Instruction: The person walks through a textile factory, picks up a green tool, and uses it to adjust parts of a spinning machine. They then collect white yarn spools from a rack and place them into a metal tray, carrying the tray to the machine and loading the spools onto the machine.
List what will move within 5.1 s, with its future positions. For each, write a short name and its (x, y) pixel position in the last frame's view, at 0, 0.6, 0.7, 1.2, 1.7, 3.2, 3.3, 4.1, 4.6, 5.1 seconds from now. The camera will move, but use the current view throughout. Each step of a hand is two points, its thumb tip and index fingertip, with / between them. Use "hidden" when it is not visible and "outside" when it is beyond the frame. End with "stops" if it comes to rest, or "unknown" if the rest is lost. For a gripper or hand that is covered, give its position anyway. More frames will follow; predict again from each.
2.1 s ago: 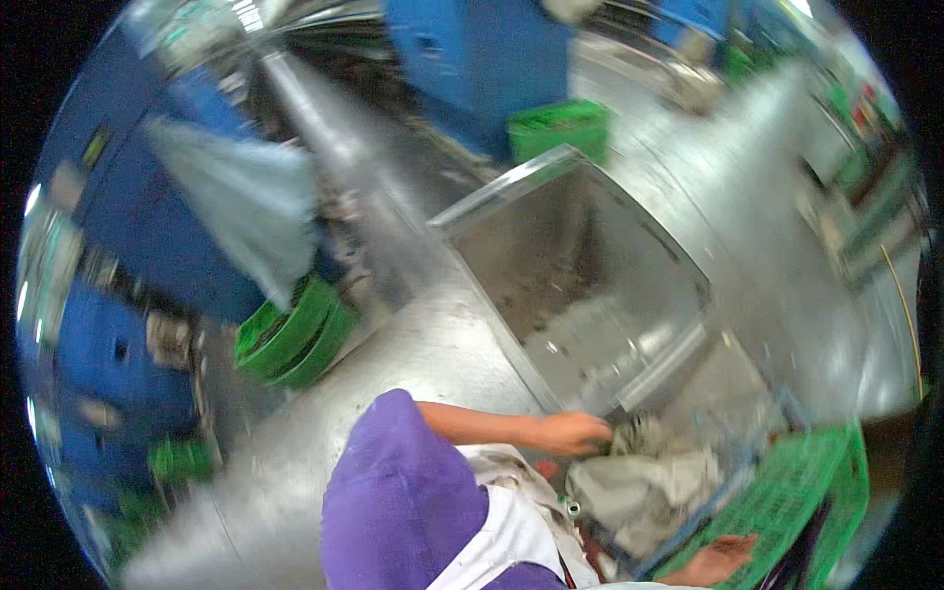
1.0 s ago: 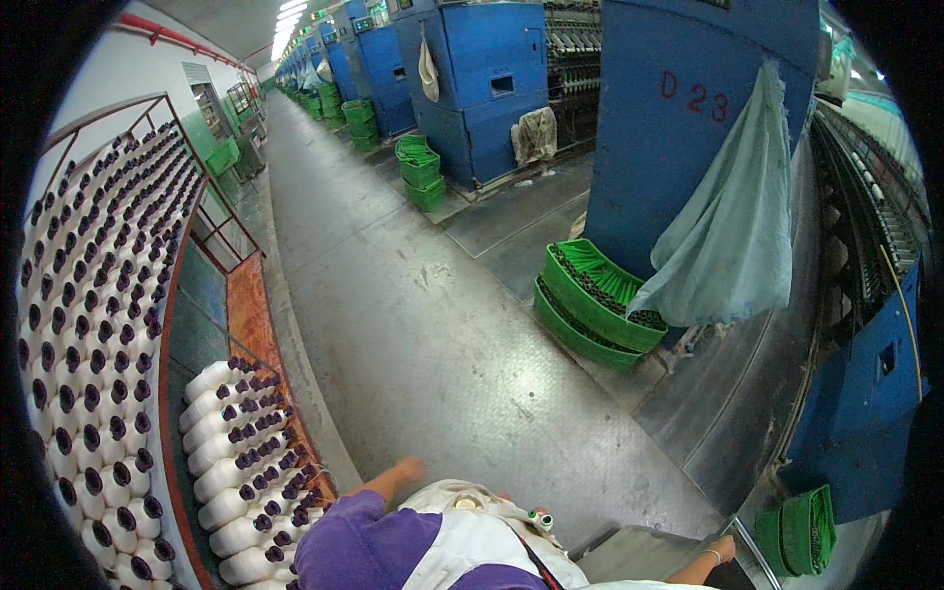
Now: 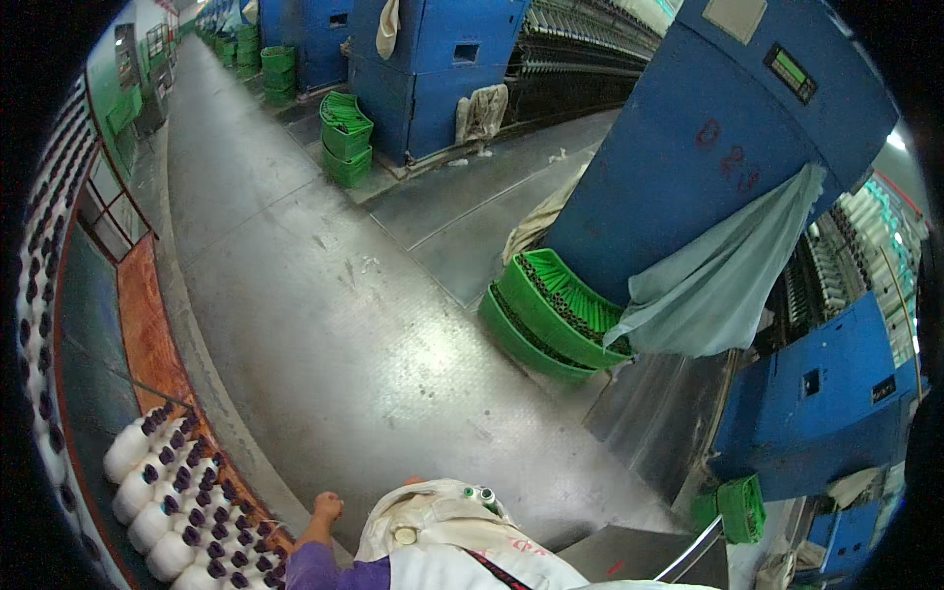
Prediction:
stainless steel bin cart: (656, 560) (637, 539) (627, 536) (569, 524) (532, 473) hidden hidden (381, 355) stops
left hand: (342, 505)/(341, 502) (421, 417)/(423, 408) (419, 412)/(423, 403) (314, 341)/(311, 346) (291, 345)/(296, 355) (189, 216)/(190, 218) (177, 223)/(180, 223) (201, 134)/(201, 135) (230, 133)/(230, 137) (220, 130)/(219, 131)
right hand: (625, 541)/(623, 550) (593, 548)/(591, 562) (585, 553)/(583, 568) (520, 551)/(525, 576) (461, 482)/(469, 498) (308, 192)/(309, 196) (301, 184)/(304, 185) (265, 147)/(268, 148) (264, 114)/(264, 116) (223, 175)/(219, 174)

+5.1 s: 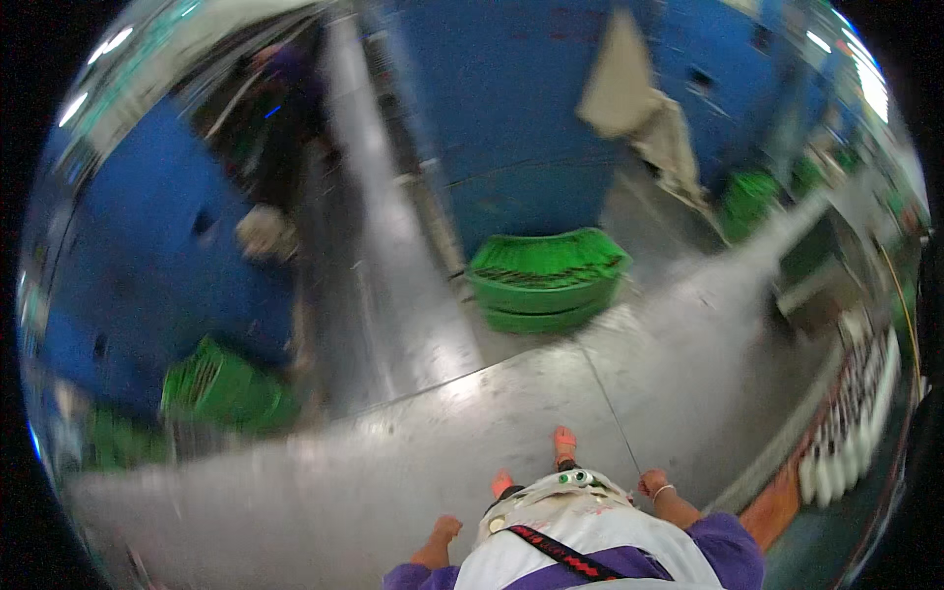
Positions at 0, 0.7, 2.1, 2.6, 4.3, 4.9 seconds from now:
stainless steel bin cart: (820, 274) (820, 274) (838, 263) (831, 242) (819, 215) (819, 215)
left hand: (459, 527)/(457, 529) (602, 381)/(603, 374) (837, 279)/(839, 263) (829, 252)/(833, 239) (714, 214)/(710, 212) (642, 176)/(643, 177)
right hand: (638, 472)/(637, 479) (678, 479)/(676, 481) (860, 295)/(863, 278) (850, 276)/(852, 262) (751, 197)/(746, 194) (660, 122)/(657, 121)

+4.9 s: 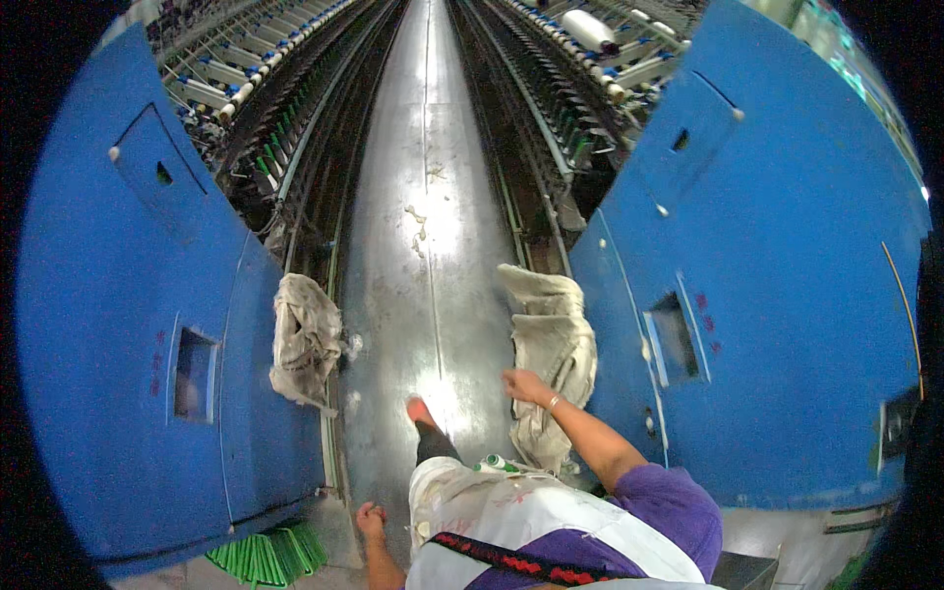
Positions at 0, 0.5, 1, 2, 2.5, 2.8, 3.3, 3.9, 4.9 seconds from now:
green yarn bobbin tube: hidden hidden hidden hidden hidden hidden hidden (513, 52) (469, 16)
large white roving bobbin with purple core: outside outside outside (537, 1) (569, 27) (572, 34) (561, 16) stops
left hand: (371, 503)/(377, 502) (333, 327)/(334, 328) (363, 228)/(364, 232) (482, 32)/(485, 31) outside (572, 7)/(576, 5) (550, 2)/outside (514, 51)/(519, 51) (477, 7)/(473, 11)
right hand: (503, 393)/(504, 380) (519, 346)/(528, 353) (487, 172)/(490, 175) (558, 9)/(561, 3) (574, 24)/(586, 19) (573, 25)/(585, 18) (512, 30)/(516, 29) (487, 51)/(492, 51) (466, 24)/(470, 24)

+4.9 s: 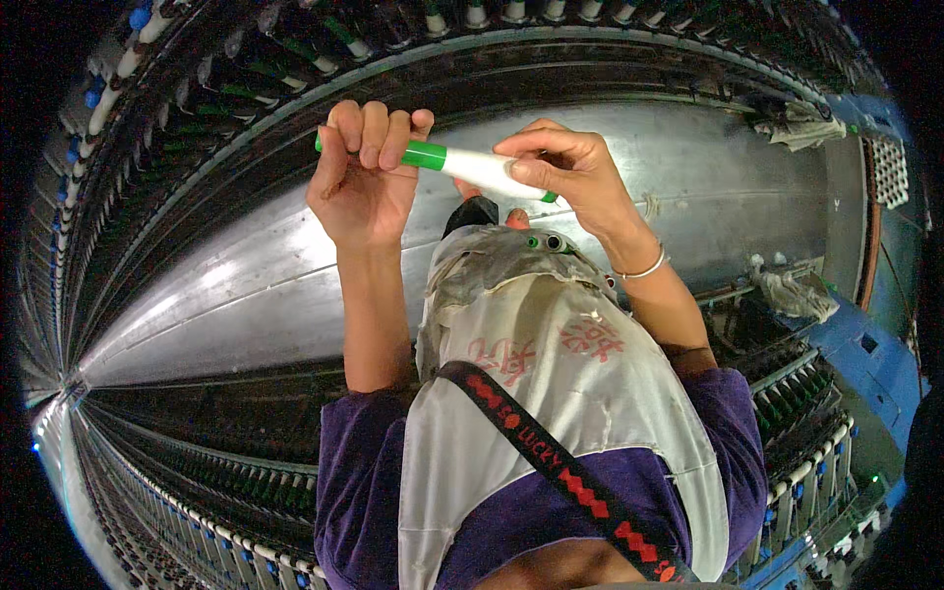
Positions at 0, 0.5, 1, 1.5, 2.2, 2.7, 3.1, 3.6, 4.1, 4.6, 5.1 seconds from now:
green yarn bobbin tube: (437, 159) (435, 160) (508, 207) (308, 259) (201, 222) (258, 188) (374, 29) (371, 11) (399, 25) hidden hidden
white clearer roller rod: outside outside outside outside outside outside outside outside outside outside (327, 38)
left hand: (316, 126)/(343, 153) (371, 161)/(366, 149) (503, 219)/(499, 198) (304, 250)/(305, 252) (196, 217)/(193, 213) (244, 185)/(250, 182) (381, 36)/(375, 32) (380, 12)/(371, 13) (419, 29)/(392, 0) outside (367, 68)/(378, 41)
right hand: (514, 167)/(499, 146) (583, 137)/(574, 133) (620, 56)/(616, 60) (532, 203)/(532, 204) (392, 91)/(409, 57) (439, 70)/(432, 60) (489, 84)/(492, 83) (464, 96)/(463, 97) outside (402, 44)/(399, 42) outside

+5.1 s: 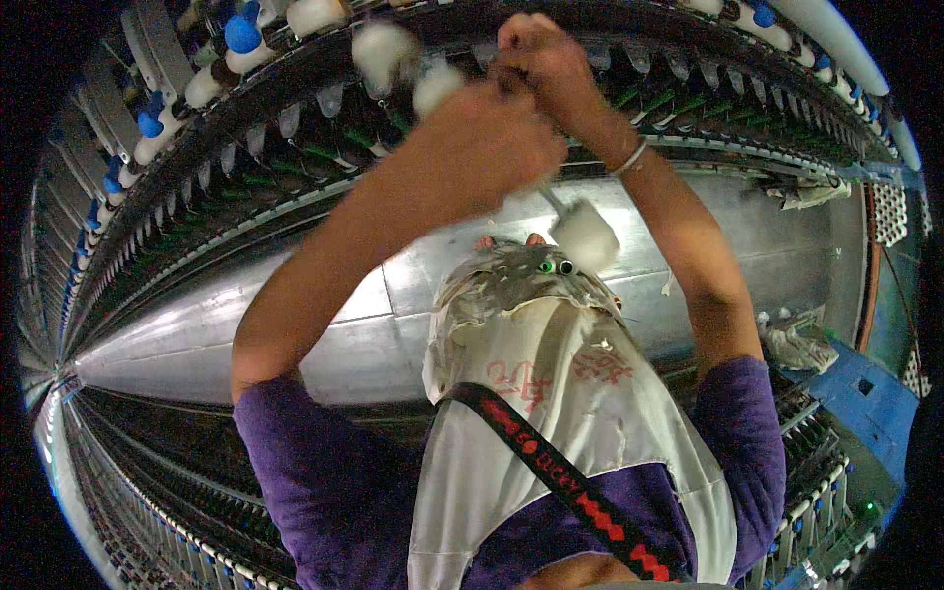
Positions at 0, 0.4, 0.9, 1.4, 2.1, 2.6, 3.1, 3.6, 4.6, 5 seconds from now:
white clearer roller rod: (484, 136) (481, 81) (518, 18) outside hidden hidden hidden hidden hidden hidden
left hand: (520, 181)/(537, 158) (506, 92)/(510, 61) (547, 5)/outside outside (677, 138)/(670, 128) (769, 181)/(765, 178) (809, 215)/(803, 213) (842, 202)/(839, 198) (863, 202)/(860, 199) (895, 181)/(896, 172)
right hand: (508, 63)/(507, 45) outside (541, 221)/(545, 200) (595, 299)/(595, 303) (677, 313)/(673, 317) (752, 309)/(752, 308) (779, 325)/(781, 328) (841, 285)/(840, 285) (879, 246)/(879, 246) (877, 251)/(875, 251)

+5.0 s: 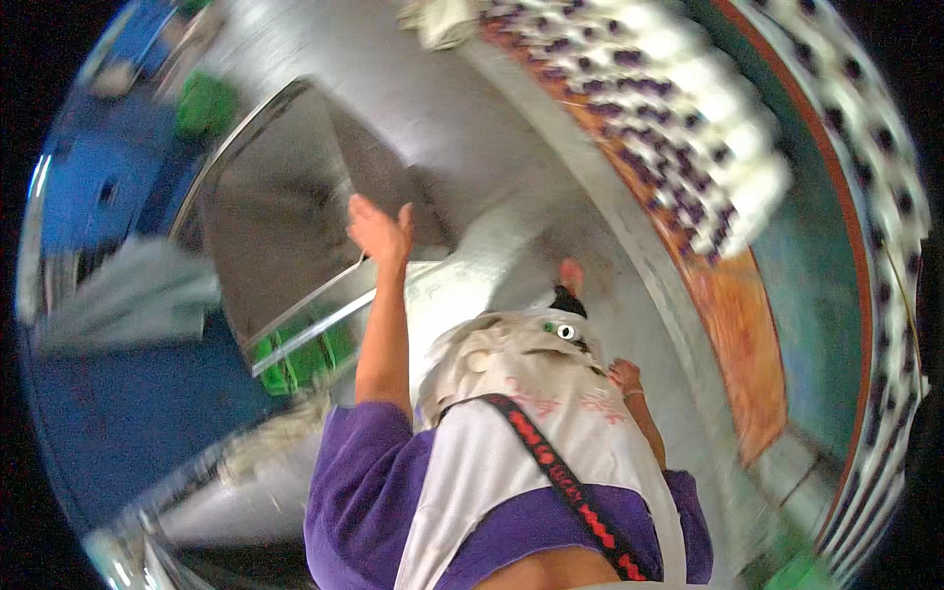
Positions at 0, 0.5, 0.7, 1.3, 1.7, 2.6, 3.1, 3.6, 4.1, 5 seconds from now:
stainless steel bin cart: (307, 224) (312, 260) (315, 267) (329, 296) (329, 296) (329, 296) (329, 296) (355, 206) (332, 281) (332, 281)
white yarn spool with purple core: (738, 137) (738, 137) (738, 137) (733, 142) (723, 156) (311, 269) (350, 263) hidden hidden (329, 179)
white yarn spool with purple core: (753, 186) (753, 186) (753, 186) (747, 185) (763, 189) (274, 222) (331, 214) hidden hidden (327, 155)
white yarn spool with purple core: hidden hidden hidden hidden hidden hidden hidden (665, 36) (689, 68) (553, 68)
white yarn spool with purple core: hidden hidden hidden hidden hidden hidden hidden (686, 54) (714, 93) (630, 40)
left hand: (410, 212)/(365, 195) (365, 304)/(344, 291) (359, 329)/(340, 318) (712, 163)/(703, 137) (703, 206)/(698, 197) (336, 275)/(341, 274) (385, 267)/(390, 270) (282, 103)/(277, 105) (676, 111)/(659, 100) (567, 177)/(560, 163)
right hand: (613, 359)/(607, 359) (663, 221)/(662, 223) (676, 208)/(685, 212) (712, 213)/(711, 218) (747, 249)/(741, 249) (312, 237)/(323, 238) (351, 252)/(355, 247) (538, 86)/(540, 81) (697, 138)/(696, 142) (685, 136)/(676, 134)

